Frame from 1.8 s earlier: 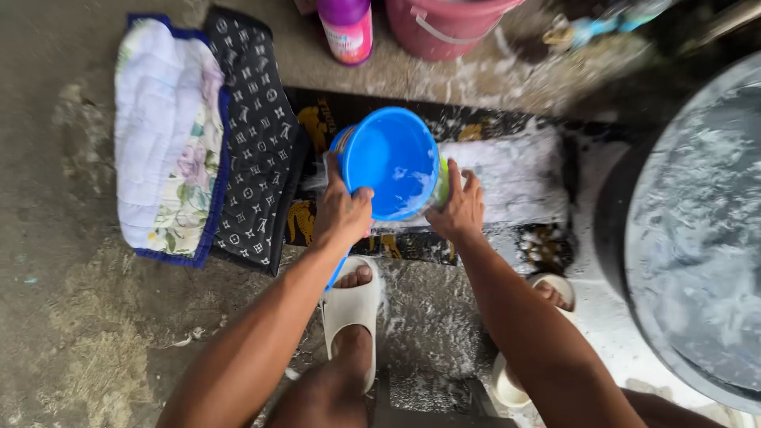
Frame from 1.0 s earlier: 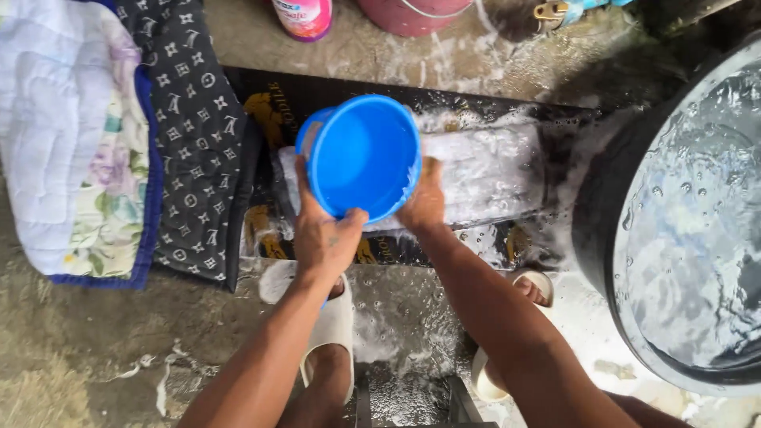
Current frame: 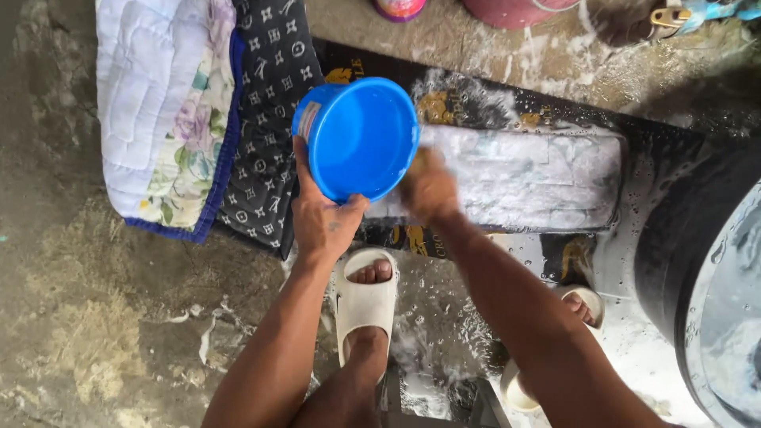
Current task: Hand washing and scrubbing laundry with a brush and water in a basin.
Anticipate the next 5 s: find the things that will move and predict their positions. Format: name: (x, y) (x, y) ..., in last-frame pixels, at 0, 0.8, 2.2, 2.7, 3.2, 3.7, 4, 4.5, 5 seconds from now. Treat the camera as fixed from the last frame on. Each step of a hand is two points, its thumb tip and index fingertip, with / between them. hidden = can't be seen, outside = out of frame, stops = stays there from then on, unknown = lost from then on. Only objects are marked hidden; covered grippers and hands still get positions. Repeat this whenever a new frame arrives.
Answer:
blue plastic water dipper: (359, 140) (508, 156) (358, 126) (353, 91) (371, 76) stops
green scrub brush: (410, 176) (535, 178) (394, 192) (406, 192) (429, 187) (538, 208) (569, 214) (566, 195) (510, 181)
white and dark gray quilted cloth: (485, 180) (485, 180) (485, 180) (485, 180) (485, 180) (485, 180) (466, 180) (468, 192) (471, 202)
left hand: (359, 192)/(290, 143) (476, 212)/(437, 135) (372, 190)/(312, 140) (361, 154)/(301, 106) (369, 142)/(339, 128) (416, 213)/(423, 195) (414, 199)/(421, 192) (417, 189)/(412, 150) (404, 185)/(408, 169)
right hand: (397, 191)/(394, 159) (523, 191)/(519, 185) (392, 205)/(383, 174) (416, 207)/(410, 165) (421, 210)/(447, 173) (514, 212)/(544, 214) (557, 206)/(570, 205) (541, 213)/(589, 198) (513, 206)/(516, 155)

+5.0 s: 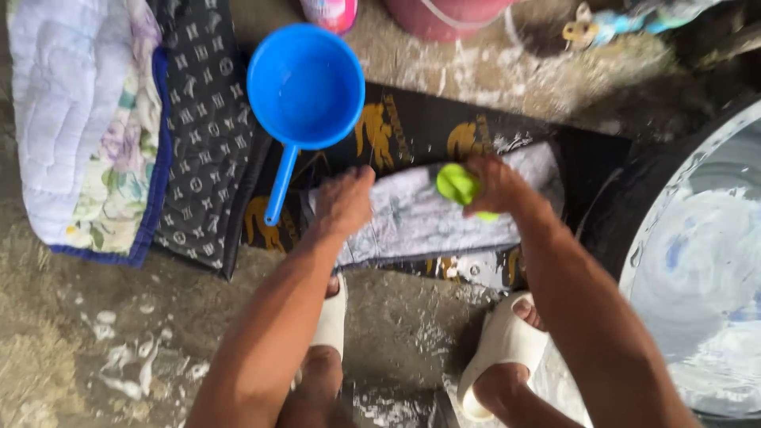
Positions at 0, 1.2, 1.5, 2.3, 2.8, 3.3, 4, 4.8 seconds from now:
green scrub brush: (464, 189) (493, 208) (500, 200) (398, 225) (426, 197) (518, 182) (360, 196) (433, 202)
white and dark gray quilted cloth: (428, 212) (408, 226) (424, 215) stops
left hand: (359, 197)/(363, 181) (389, 257)/(388, 211) (385, 254)/(385, 208) (384, 253)/(385, 203) (390, 254)/(372, 192) (368, 250)/(352, 203) (359, 255)/(328, 198) (339, 231)/(328, 229)
right hand: (467, 214)/(469, 164) (487, 238)/(507, 198) (490, 216)/(527, 191) (401, 247)/(407, 206) (428, 209)/(429, 206) (499, 191)/(503, 170) (357, 217)/(365, 181) (444, 220)/(427, 193)

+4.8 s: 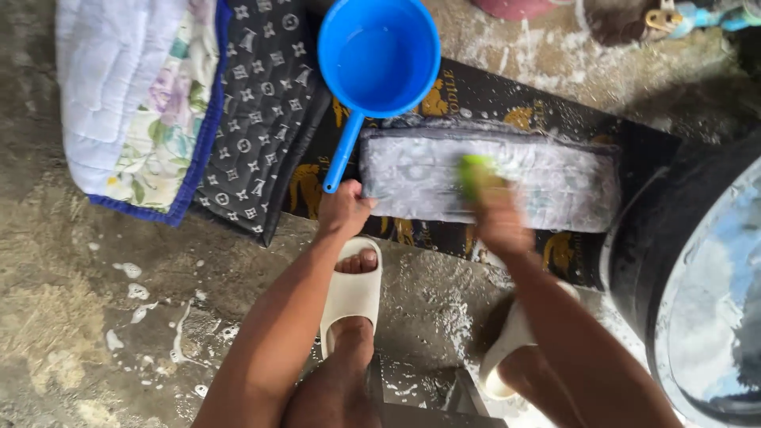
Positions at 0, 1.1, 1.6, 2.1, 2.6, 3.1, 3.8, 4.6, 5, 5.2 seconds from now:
blue plastic water dipper: (378, 55) (378, 55) (378, 55) (378, 55) (378, 55) (378, 55) (378, 55) (378, 55) (398, 36) (407, 50)
green scrub brush: (477, 180) (544, 201) (428, 175) (393, 165) (397, 178) (473, 179) (493, 199) (456, 154) stops
white and dark gray quilted cloth: (490, 176) (490, 176) (490, 176) (490, 176) (492, 181) (485, 203) (489, 196) stops
left hand: (373, 200)/(361, 198) (365, 194)/(347, 193) (367, 191)/(346, 191) (372, 180)/(350, 172) (353, 179)/(338, 182) (359, 195)/(345, 177) (422, 233)/(424, 177) (421, 183)/(421, 161) (377, 94)/(381, 116) (388, 123)/(376, 134)
right hand: (485, 200)/(473, 170) (519, 221)/(524, 190) (471, 199)/(475, 169) (406, 192)/(406, 150) (423, 199)/(424, 169) (481, 206)/(482, 174) (500, 219)/(511, 193) (447, 182)/(461, 135) (433, 176)/(470, 130) (435, 174)/(477, 128)

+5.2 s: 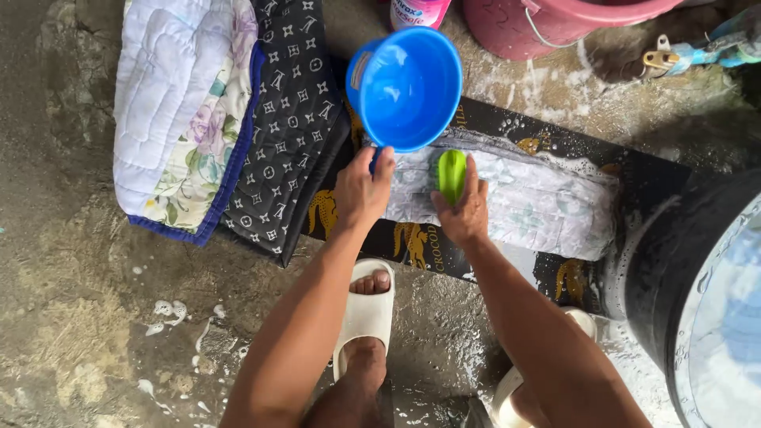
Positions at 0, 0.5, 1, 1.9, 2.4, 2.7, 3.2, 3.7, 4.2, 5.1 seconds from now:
blue plastic water dipper: (407, 89) (493, 143) outside outside outside outside outside (543, 167) (420, 146) (482, 175)
green scrub brush: (452, 177) (450, 213) (510, 319) (510, 319) (510, 319) (510, 319) (510, 319) (510, 319) (462, 193) (593, 216)
left hand: (391, 150)/(381, 160) (429, 205)/(416, 184) (713, 276)/(683, 257) (702, 382)/(699, 360) (668, 375)/(659, 361) (741, 367)/(721, 345) (549, 234)/(548, 211) (486, 233)/(480, 235) (397, 189)/(351, 145) (459, 214)/(424, 163)
right hand: (436, 197)/(473, 155) (439, 182)/(450, 163) (749, 254)/(697, 247) outside (743, 406)/(722, 421) outside outside (501, 255)/(492, 261) (423, 205)/(437, 171) (583, 221)/(571, 208)

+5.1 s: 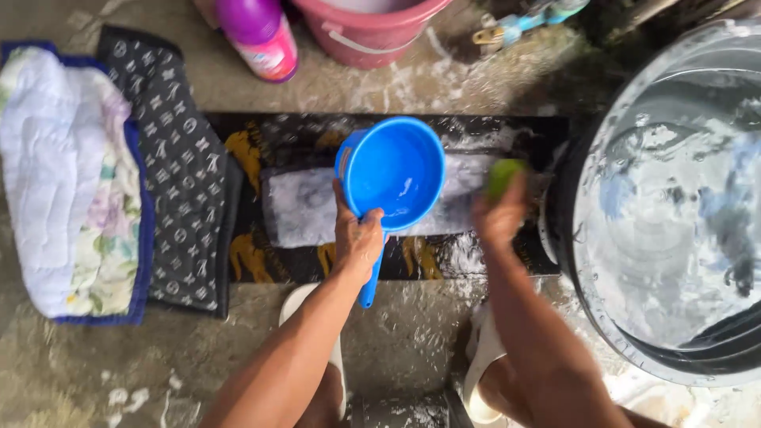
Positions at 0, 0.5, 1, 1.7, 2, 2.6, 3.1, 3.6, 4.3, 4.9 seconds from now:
blue plastic water dipper: (391, 174) (372, 164) (247, 124) (266, 132) stops
green scrub brush: (503, 180) (400, 190) (294, 201) (298, 197) (429, 175) (488, 185) (457, 161) (453, 181) (454, 193) (398, 193)
white and dark gray quilted cloth: (410, 214) (410, 214) (410, 214) (410, 214) (410, 214) (407, 192) (400, 196) (394, 203) (392, 202) (411, 190)
left hand: (378, 216)/(335, 180) (360, 202)/(312, 169) (248, 158)/(217, 147) (238, 177)/(253, 177) (297, 215)/(282, 210) (322, 231)/(302, 226) (327, 251)/(334, 211) (324, 259)/(326, 217) (326, 258)/(328, 217) (338, 243)/(346, 206)
right hand: (502, 185)/(490, 176) (392, 205)/(416, 165) (312, 215)/(307, 174) (307, 223)/(305, 177) (413, 188)/(423, 161) (478, 206)/(484, 178) (439, 182)/(438, 157) (459, 210)/(446, 183) (441, 209)/(462, 190) (416, 207)/(421, 193)

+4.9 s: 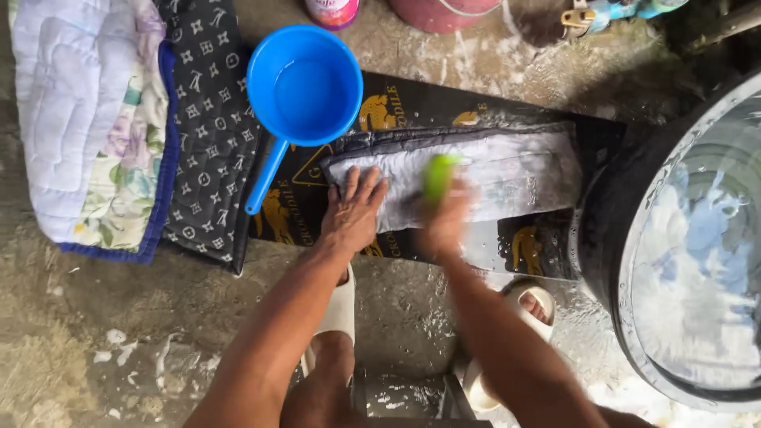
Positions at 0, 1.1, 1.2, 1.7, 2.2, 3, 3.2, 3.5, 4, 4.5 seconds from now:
green scrub brush: (440, 178) (347, 187) (388, 166) (548, 190) (553, 175) (459, 177) (466, 157) (468, 157) (522, 135) (515, 214)
white and dark gray quilted cloth: (454, 177) (468, 177) (468, 181) (466, 179) (466, 174) (435, 185) (435, 182) (428, 185) (439, 160) (438, 178)
left hand: (365, 220)/(380, 181) (354, 210)/(350, 209) (354, 210)/(346, 209) (352, 206)/(342, 203) (403, 229)/(401, 179) (385, 238)/(367, 185) (389, 211)/(372, 153) (383, 215)/(355, 161) (381, 160)/(383, 138) (396, 259)/(406, 247)
right hand: (453, 195)/(465, 182) (371, 198)/(358, 157) (385, 193)/(376, 157) (516, 216)/(521, 186) (527, 190)/(528, 169) (470, 197)/(486, 169) (462, 183)/(482, 139) (478, 188)/(480, 132) (508, 167)/(541, 131) (513, 239)/(527, 203)

